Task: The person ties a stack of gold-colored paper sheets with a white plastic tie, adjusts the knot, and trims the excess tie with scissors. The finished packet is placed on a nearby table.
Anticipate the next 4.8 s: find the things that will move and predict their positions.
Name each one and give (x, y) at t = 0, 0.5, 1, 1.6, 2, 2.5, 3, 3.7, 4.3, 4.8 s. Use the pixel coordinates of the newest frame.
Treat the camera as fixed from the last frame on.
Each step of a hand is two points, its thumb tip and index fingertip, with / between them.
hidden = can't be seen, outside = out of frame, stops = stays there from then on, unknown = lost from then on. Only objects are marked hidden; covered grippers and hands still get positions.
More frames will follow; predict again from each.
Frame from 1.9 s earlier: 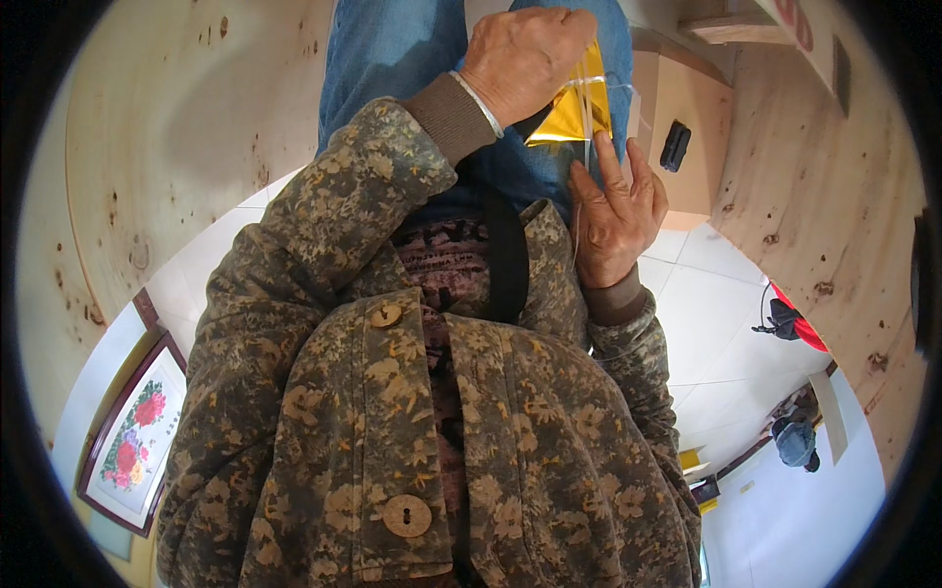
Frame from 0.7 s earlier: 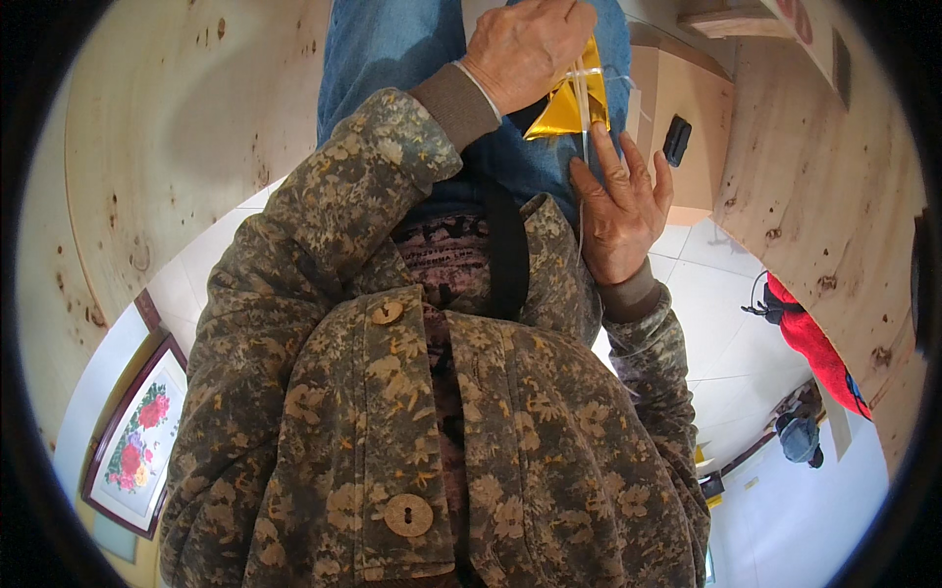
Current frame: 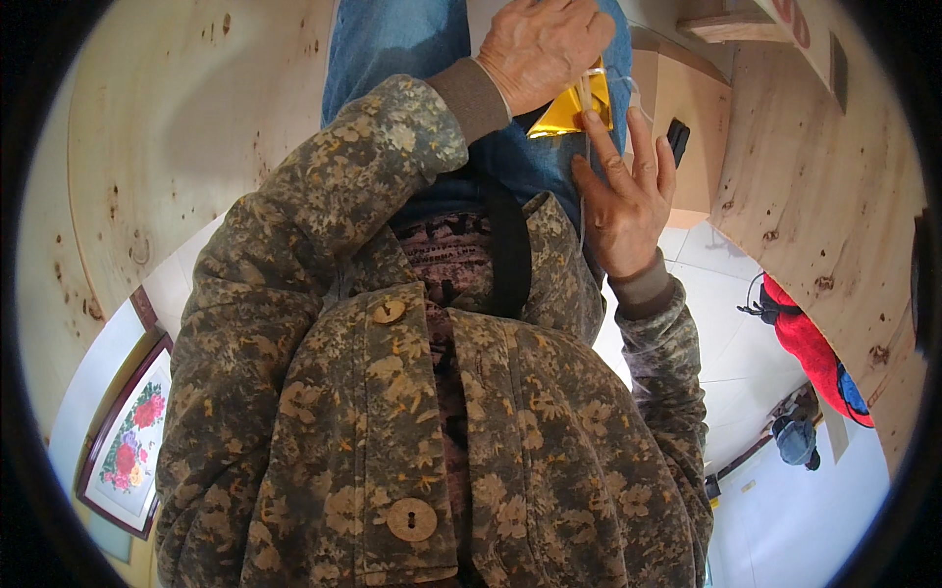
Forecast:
stack of gold paper sheets: (577, 103) (575, 100) (573, 100) (574, 104) (574, 106) (565, 107) (565, 108) (572, 92) (571, 82) (573, 81)
white plastic tie: (584, 91) (584, 91) (582, 91) (586, 97) (587, 101) (585, 142) (569, 152) (568, 104) (574, 88) (584, 78)
left hand: (588, 54)/(589, 42) (585, 50)/(583, 40) (582, 46)/(577, 39) (592, 50)/(596, 35) (597, 55)/(596, 46) (599, 54)/(602, 42) (597, 52)/(602, 42) (584, 35)/(578, 32) (562, 57)/(558, 57) (567, 76)/(572, 66)
right hand: (583, 172)/(576, 165) (588, 176)/(582, 171) (586, 178)/(581, 171) (590, 178)/(580, 165) (608, 168)/(586, 124) (597, 146)/(582, 109) (584, 132)/(582, 121) (590, 130)/(587, 123) stops

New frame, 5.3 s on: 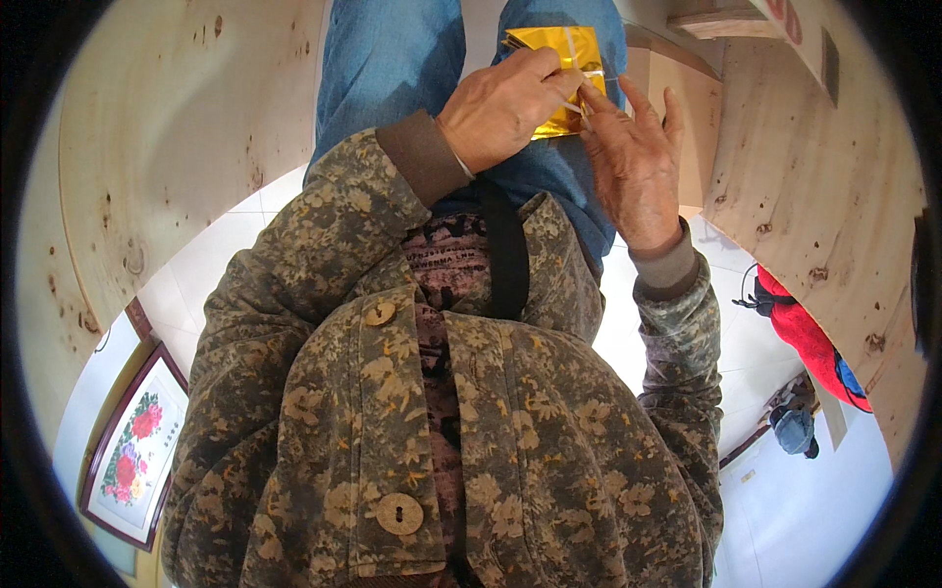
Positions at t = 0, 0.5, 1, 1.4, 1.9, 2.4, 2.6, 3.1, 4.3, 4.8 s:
stack of gold paper sheets: (564, 76) (570, 81) (563, 80) (561, 80) (556, 79) (548, 83) (557, 89) (550, 123) (563, 134) (580, 132)
white plastic tie: (578, 82) (593, 76) (591, 73) (581, 77) (574, 76) (564, 80) (574, 99) (574, 125) (554, 174) (568, 174)
left hand: (549, 101)/(582, 74) (555, 102)/(582, 74) (544, 95)/(571, 68) (517, 70)/(523, 59) (525, 78)/(526, 76) (525, 83)/(529, 77) (526, 84)/(535, 75) (519, 110)/(548, 107) (538, 136)/(555, 127) (567, 122)/(566, 110)
right hand: (586, 130)/(584, 112) (625, 86)/(609, 75) (623, 64)/(611, 65) (628, 75)/(623, 71) (607, 74)/(599, 78) (596, 76)/(586, 81) (611, 81)/(595, 83) (603, 150)/(597, 138) (564, 177)/(564, 166) (571, 168)/(569, 157)

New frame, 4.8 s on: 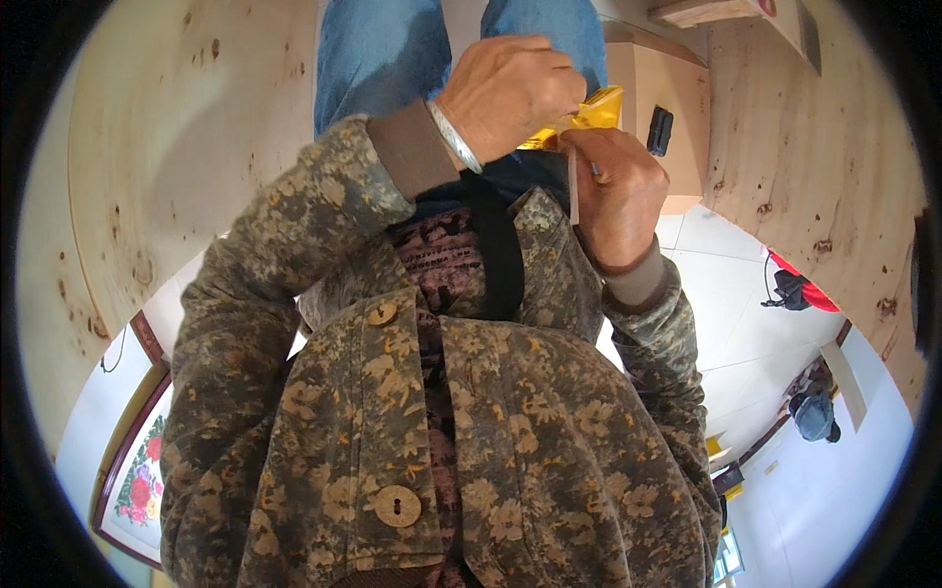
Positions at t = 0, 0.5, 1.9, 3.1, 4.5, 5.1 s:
stack of gold paper sheets: (578, 116) (577, 113) (593, 129) (592, 133) (572, 120) (574, 120)
white plastic tie: (571, 156) (572, 140) (592, 123) (595, 119) (572, 106) (575, 109)
left hand: (565, 108)/(563, 96) (561, 132)/(561, 125) (576, 139)/(567, 141) (577, 138)/(570, 137) (557, 121)/(550, 119) (562, 126)/(555, 119)
right hand: (573, 151)/(570, 139) (575, 132)/(577, 127) (637, 122)/(618, 83) (605, 104)/(597, 101) (579, 88)/(574, 85) (584, 90)/(580, 88)

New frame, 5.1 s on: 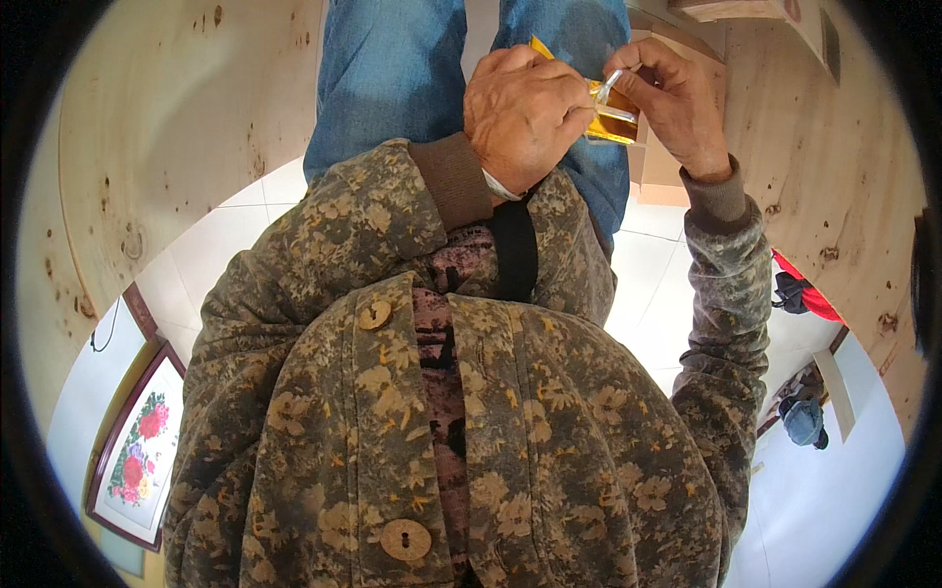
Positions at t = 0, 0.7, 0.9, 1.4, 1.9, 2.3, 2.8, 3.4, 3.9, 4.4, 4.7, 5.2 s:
stack of gold paper sheets: (602, 107) (602, 108) (604, 108) (606, 110) (609, 104) (613, 105) (608, 104) (619, 104) (620, 99) (622, 100) stops
white plastic tie: (603, 94) (604, 96) (607, 97) (606, 94) (611, 91) (612, 89) (611, 90) (616, 99) (614, 106) stops
right hand: (614, 74)/(609, 72) (615, 79)/(610, 78) (612, 86)/(612, 81) (609, 92)/(608, 85) (629, 113)/(636, 91) (640, 108)/(642, 88) (615, 101)/(619, 87) (610, 151)/(614, 123) (614, 136)/(620, 132) (617, 130)/(624, 130) (620, 134)/(627, 132) (614, 142)/(621, 143)

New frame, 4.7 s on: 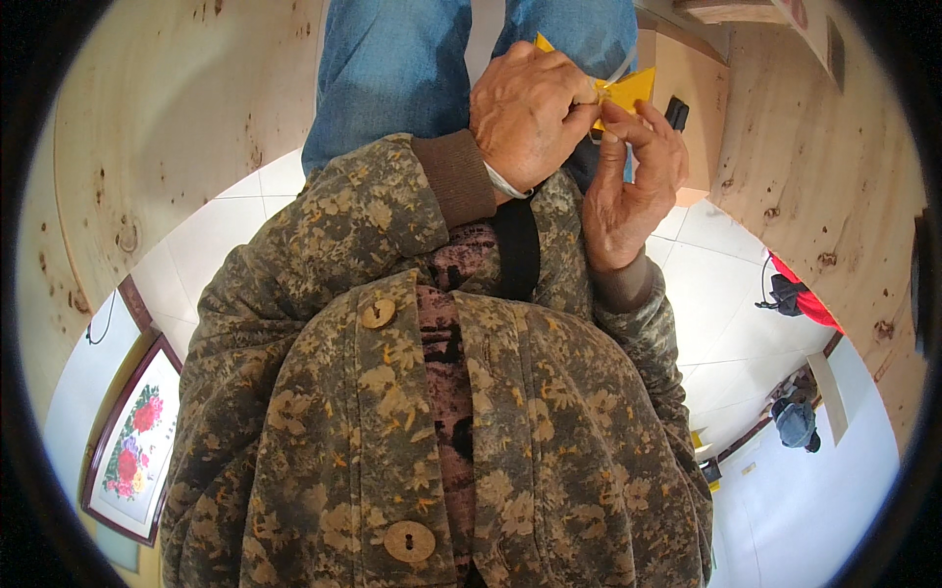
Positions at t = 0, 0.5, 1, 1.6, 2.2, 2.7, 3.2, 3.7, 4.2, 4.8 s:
stack of gold paper sheets: (612, 93) (615, 95) (612, 108) (611, 111) (606, 113) (606, 114) (576, 90) (634, 82) (566, 118) (566, 113)
white plastic tie: (603, 97) (606, 102) (606, 105) (603, 105) (593, 83) (598, 83) (596, 91) (596, 85) (590, 113) (587, 93)
left hand: (587, 106)/(577, 103) (592, 109)/(579, 103) (591, 111)/(577, 105) (589, 110)/(578, 105) (581, 110)/(578, 108) (587, 108)/(570, 109) (586, 114)/(572, 104) (585, 103)/(582, 98) (617, 81)/(620, 69) (581, 73)/(575, 72)
right hand: (607, 127)/(615, 124) (600, 135)/(608, 136) (574, 164)/(580, 154) (555, 178)/(555, 171) (591, 19)/(586, 20) (608, 33)/(612, 26) (597, 94)/(596, 97) (594, 85)/(596, 83) stops

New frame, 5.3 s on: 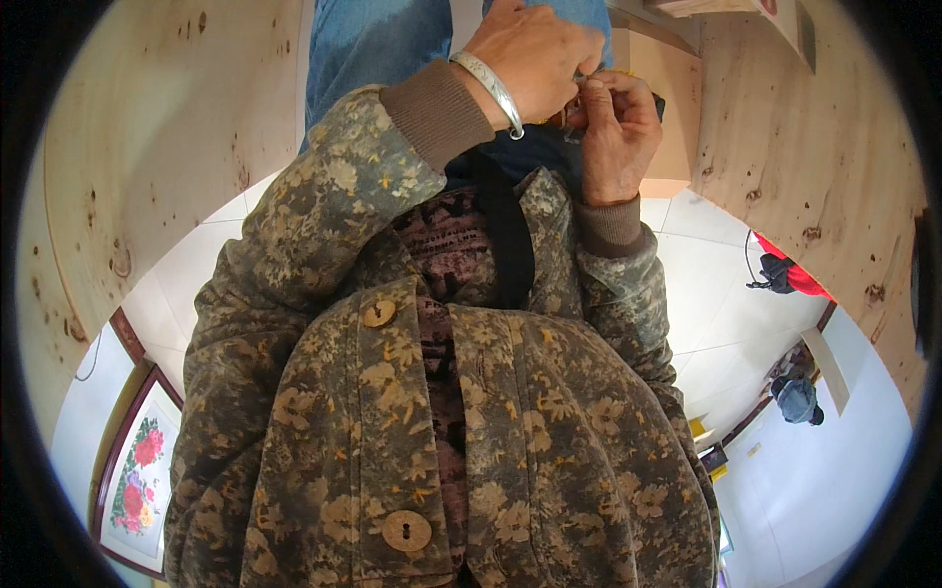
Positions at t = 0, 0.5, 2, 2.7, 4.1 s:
stack of gold paper sheets: (568, 109) (577, 106) (563, 104) (564, 89) (558, 78)
white plastic tie: (577, 82) (576, 117) (583, 87) (586, 89) (577, 84)
left hand: (566, 78)/(561, 76) (572, 75)/(577, 63) (575, 71)/(572, 65) (588, 57)/(585, 50) (572, 43)/(565, 42)

